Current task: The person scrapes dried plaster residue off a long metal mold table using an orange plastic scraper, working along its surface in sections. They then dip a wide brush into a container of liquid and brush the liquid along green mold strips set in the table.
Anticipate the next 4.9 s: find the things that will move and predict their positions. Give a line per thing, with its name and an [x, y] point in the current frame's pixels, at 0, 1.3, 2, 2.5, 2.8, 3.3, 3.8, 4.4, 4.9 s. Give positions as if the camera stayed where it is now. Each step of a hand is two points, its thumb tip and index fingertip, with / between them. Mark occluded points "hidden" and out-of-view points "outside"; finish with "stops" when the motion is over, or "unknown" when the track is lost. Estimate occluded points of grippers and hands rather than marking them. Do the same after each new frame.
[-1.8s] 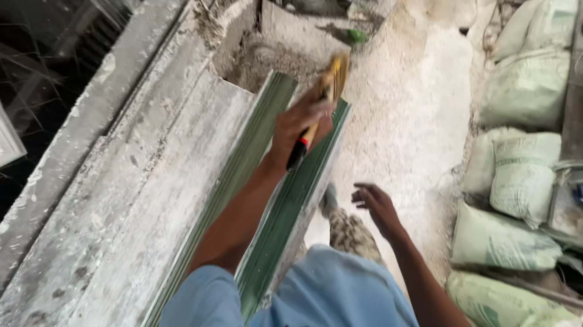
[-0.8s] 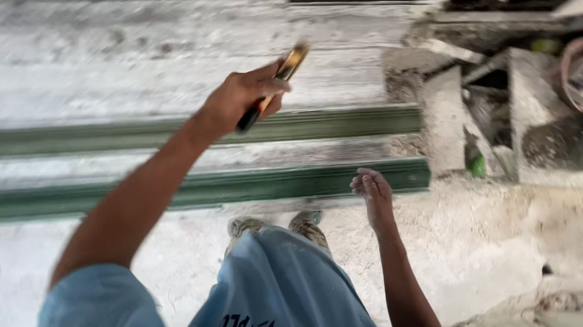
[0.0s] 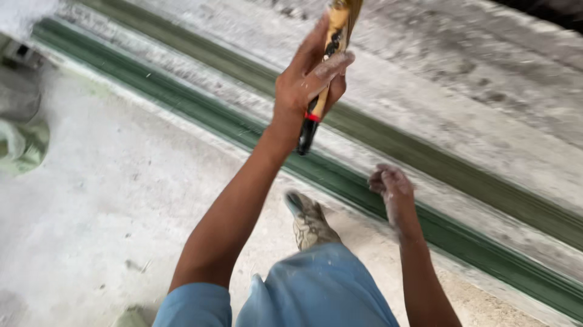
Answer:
wide paintbrush with black-tipped wooden handle: [328, 64] outside [115, 72] [57, 55] [121, 85] [228, 135] [337, 188] [490, 280] outside
left hand: [333, 81]/[332, 59] outside [107, 74]/[117, 72] [50, 54]/[56, 54] [115, 87]/[118, 82] [219, 139]/[227, 133] [327, 192]/[329, 178] [485, 284]/[494, 280] outside
right hand: [387, 173]/[379, 168] [163, 67]/[168, 67] [157, 89]/[163, 87] [166, 107]/[170, 107] [173, 127]/[180, 126] [226, 199]/[229, 195] [292, 247]/[295, 241] [421, 317]/[418, 308] outside

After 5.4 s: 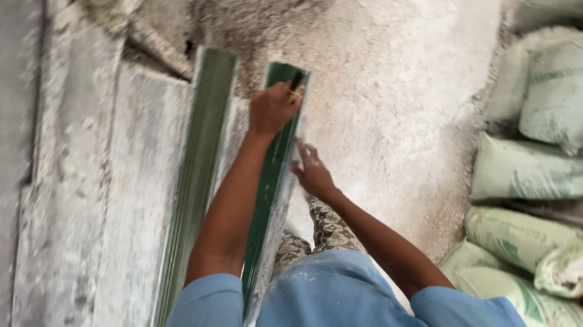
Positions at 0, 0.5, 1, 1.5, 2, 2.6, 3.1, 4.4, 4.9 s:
wide paintbrush with black-tipped wooden handle: [294, 92] [291, 23] [255, 90] [243, 178] [201, 325] outside outside outside outside
left hand: [302, 93]/[292, 85] [310, 17]/outside [266, 83]/[258, 77] [247, 177]/[239, 168] [208, 326]/[196, 322] outside outside outside outside
right hand: [289, 166]/[298, 135] [286, 172]/[293, 141] [287, 165]/[293, 132] [295, 152]/[295, 125] [242, 285]/[229, 288] outside outside outside outside

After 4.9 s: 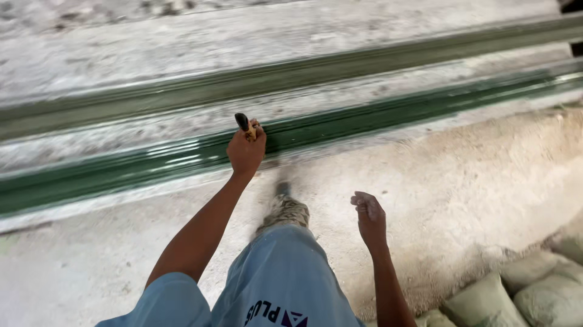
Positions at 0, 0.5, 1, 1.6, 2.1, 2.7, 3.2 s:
wide paintbrush with black-tipped wooden handle: [251, 131] [377, 115] [475, 99] [580, 83] [562, 36] [437, 56] [332, 72]
left hand: [261, 128]/[253, 118] [388, 112]/[379, 105] [488, 100]/[476, 94] outside/[581, 74] [569, 38]/[566, 31] [440, 57]/[441, 43] [338, 76]/[335, 55]
right hand: [359, 197]/[356, 192] [448, 178]/[445, 172] [513, 145]/[504, 141] [539, 130]/[531, 129] outside/[579, 115] [521, 74]/[510, 74] [400, 109]/[392, 109]

